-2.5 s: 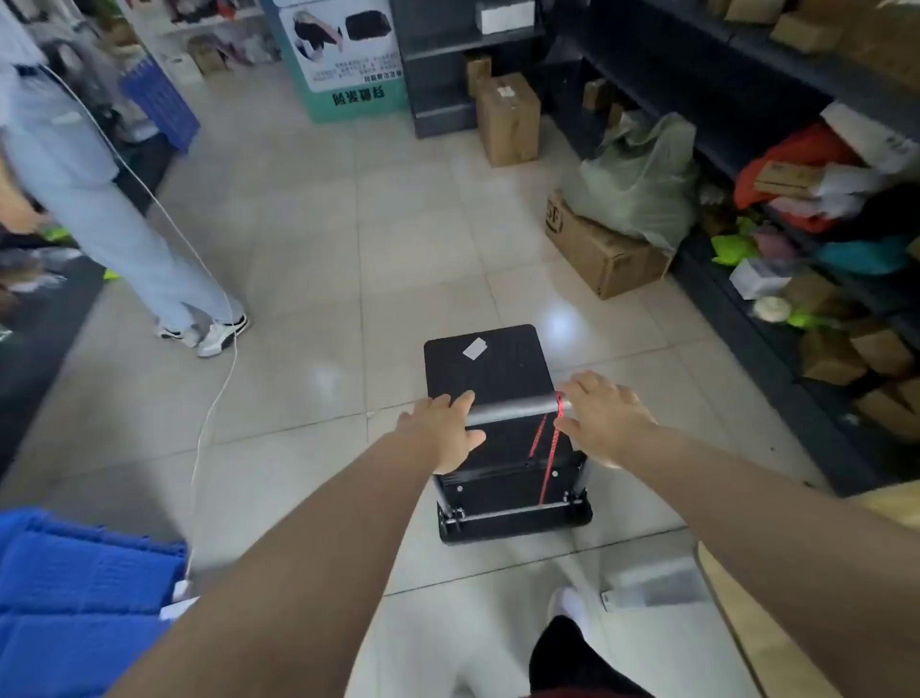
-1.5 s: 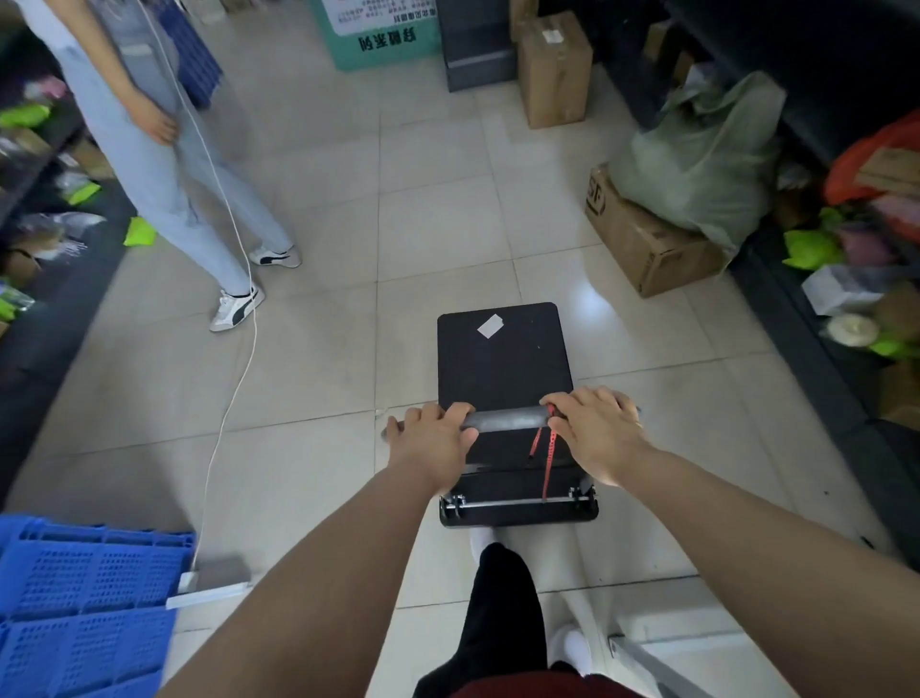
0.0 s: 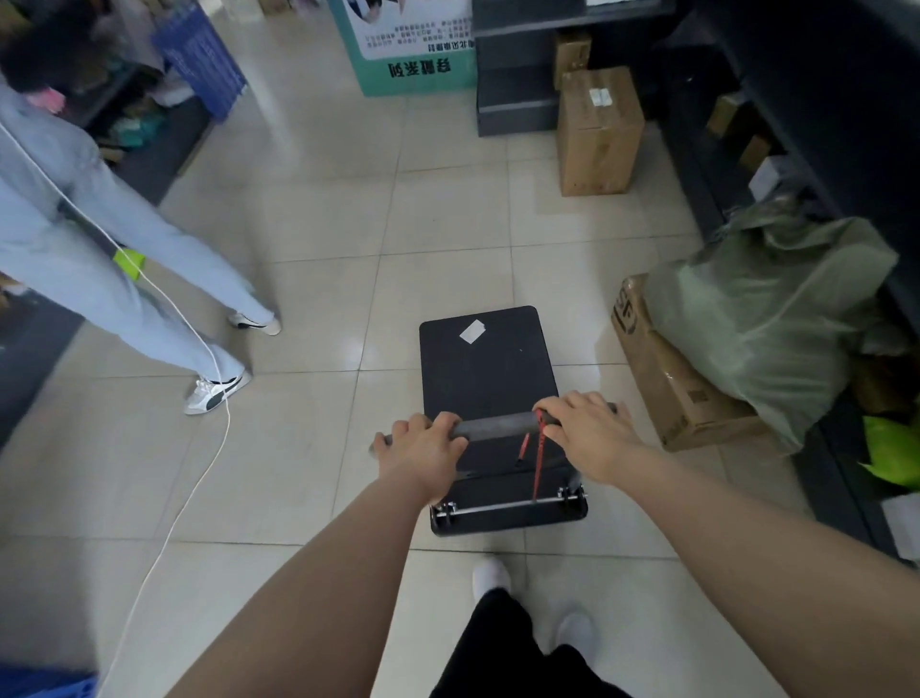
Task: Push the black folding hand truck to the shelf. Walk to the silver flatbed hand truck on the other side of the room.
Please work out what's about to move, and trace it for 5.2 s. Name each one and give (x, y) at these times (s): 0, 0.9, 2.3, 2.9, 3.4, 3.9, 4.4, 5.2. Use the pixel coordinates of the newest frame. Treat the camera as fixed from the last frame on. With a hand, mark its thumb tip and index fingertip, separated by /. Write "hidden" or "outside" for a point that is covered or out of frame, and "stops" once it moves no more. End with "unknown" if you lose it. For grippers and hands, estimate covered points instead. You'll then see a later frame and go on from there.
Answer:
black folding hand truck: (497, 422) (469, 294) (439, 164) (425, 123) (420, 100) (414, 80) (402, 89) (402, 89)
left hand: (456, 435)/(453, 421) (424, 228)/(421, 228) (413, 70)/(412, 76) (395, 28)/(392, 32) (388, 4)/(387, 7) outside outside (328, 47)/(313, 62)
right hand: (549, 421)/(537, 411) (493, 215)/(483, 210) (456, 56)/(453, 58) (431, 15)/(430, 17) outside outside outside (341, 30)/(329, 36)

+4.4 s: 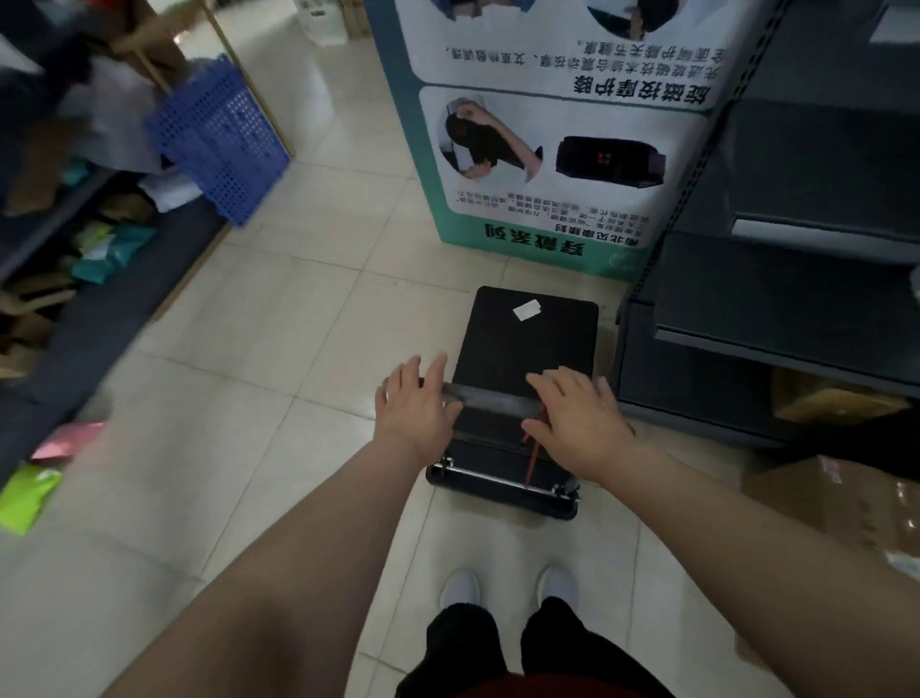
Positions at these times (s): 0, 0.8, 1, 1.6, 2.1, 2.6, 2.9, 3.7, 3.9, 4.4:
left hand: (454, 398)/(439, 351) outside outside unknown
right hand: (524, 415)/(530, 370) outside outside unknown

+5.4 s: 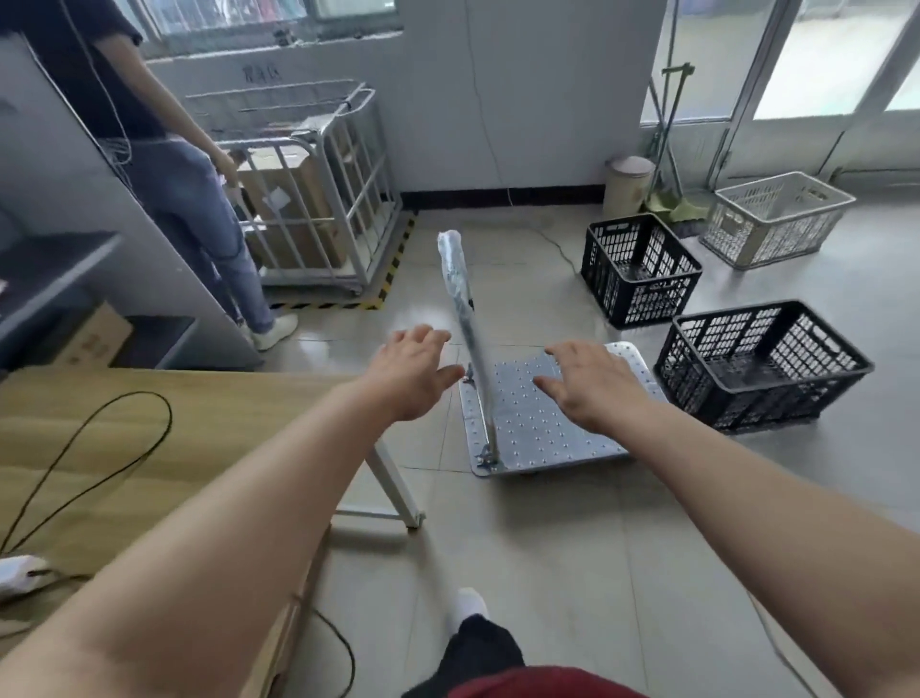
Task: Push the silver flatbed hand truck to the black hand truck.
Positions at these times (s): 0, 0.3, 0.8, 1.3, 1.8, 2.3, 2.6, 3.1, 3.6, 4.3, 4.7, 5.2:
silver flatbed hand truck: (542, 407) (542, 407) (542, 407) (561, 394) (563, 388) (558, 387) (555, 389) (529, 399) (512, 406) (516, 420) (536, 427) (557, 446)
left hand: (461, 363)/(446, 325) (421, 284)/(412, 264) (420, 250)/(414, 239) (476, 236)/(490, 215) (504, 234)/(516, 238) (499, 232)/(512, 237) (473, 243)/(488, 249) (434, 247)/(451, 251) (429, 240)/(438, 241) (461, 244)/(472, 249) (493, 248)/(500, 253) (534, 253)/(542, 259)
right hand: (535, 373)/(549, 345) (472, 293)/(487, 281) (443, 283)/(458, 253) (498, 280)/(502, 255) (504, 264)/(510, 233) (497, 256)/(510, 238) (477, 268)/(492, 262) (431, 271)/(446, 269) (409, 261)/(425, 262) (431, 275)/(459, 256) (466, 262)/(487, 259) (500, 266)/(520, 267)

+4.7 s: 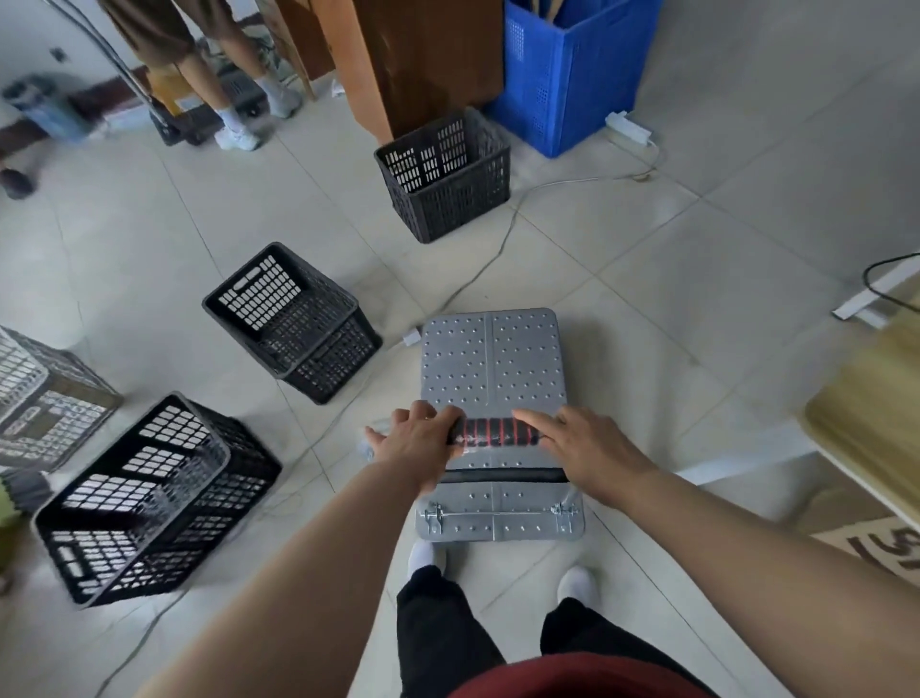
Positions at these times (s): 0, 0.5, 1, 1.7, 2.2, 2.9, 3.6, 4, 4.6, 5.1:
silver flatbed hand truck: (496, 423) (452, 366) (509, 320) (541, 243) (553, 175) (630, 115) (699, 60) (740, 17) outside outside
left hand: (459, 441)/(466, 418) (432, 375)/(439, 358) (477, 302)/(484, 290) (512, 223)/(527, 218) (532, 152)/(545, 147) (596, 85)/(607, 79) (679, 36)/(691, 30) outside outside outside
right hand: (540, 432)/(513, 402) (503, 384)/(487, 356) (551, 339)/(541, 301) (583, 256)/(579, 226) (587, 174)/(589, 157) (646, 99)/(651, 85) (737, 45)/(742, 33) (771, 0)/outside outside outside

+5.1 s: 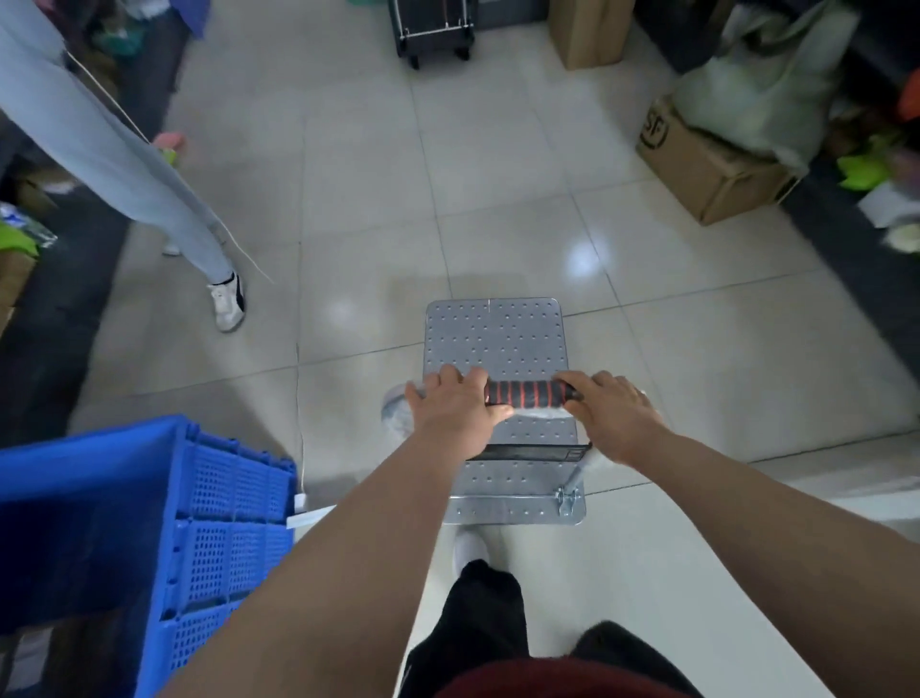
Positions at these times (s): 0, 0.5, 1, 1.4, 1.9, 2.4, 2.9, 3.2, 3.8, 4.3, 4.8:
silver flatbed hand truck: (502, 409) (489, 266) (510, 159) (498, 101) (501, 44) outside outside outside outside outside outside
left hand: (508, 402)/(480, 382) (474, 258)/(466, 245) (496, 150)/(486, 148) (506, 88)/(496, 88) (491, 34)/(485, 34) outside outside outside outside outside outside
right hand: (568, 397)/(558, 373) (533, 255)/(526, 243) (548, 145)/(537, 138) (555, 80)/(544, 74) (534, 28)/(525, 25) outside outside outside outside outside outside

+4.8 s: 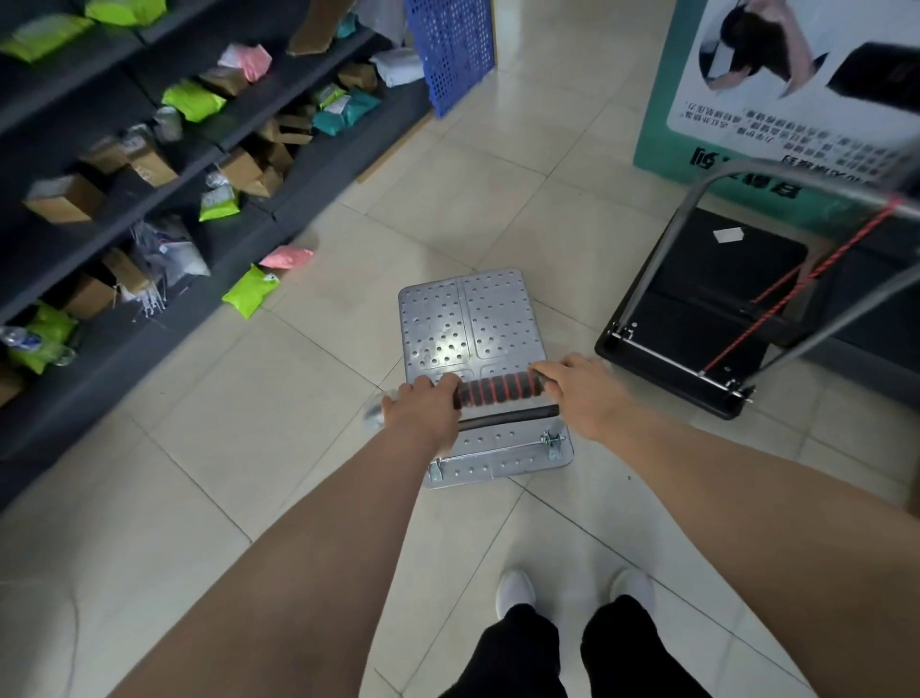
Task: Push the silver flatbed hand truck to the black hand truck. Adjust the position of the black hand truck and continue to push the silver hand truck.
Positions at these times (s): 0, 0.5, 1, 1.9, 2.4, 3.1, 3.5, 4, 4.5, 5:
black folding hand truck: (714, 295) (714, 295) (714, 295) (714, 295) (732, 276) (777, 253) (785, 243) (787, 233) (781, 250) (781, 250)
left hand: (451, 408)/(456, 384) (500, 387)/(494, 331) (660, 355)/(652, 314) (830, 213)/(823, 172) (820, 155)/(810, 148) (891, 130)/(873, 128) (892, 122)/(872, 122) (883, 124)/(882, 99) (830, 157)/(814, 133) (699, 267)/(660, 240)
right hand: (548, 376)/(533, 360) (585, 376)/(596, 337) (750, 383)/(763, 356) outside (914, 180)/(911, 178) outside outside outside (919, 197)/outside (783, 285)/(777, 267)

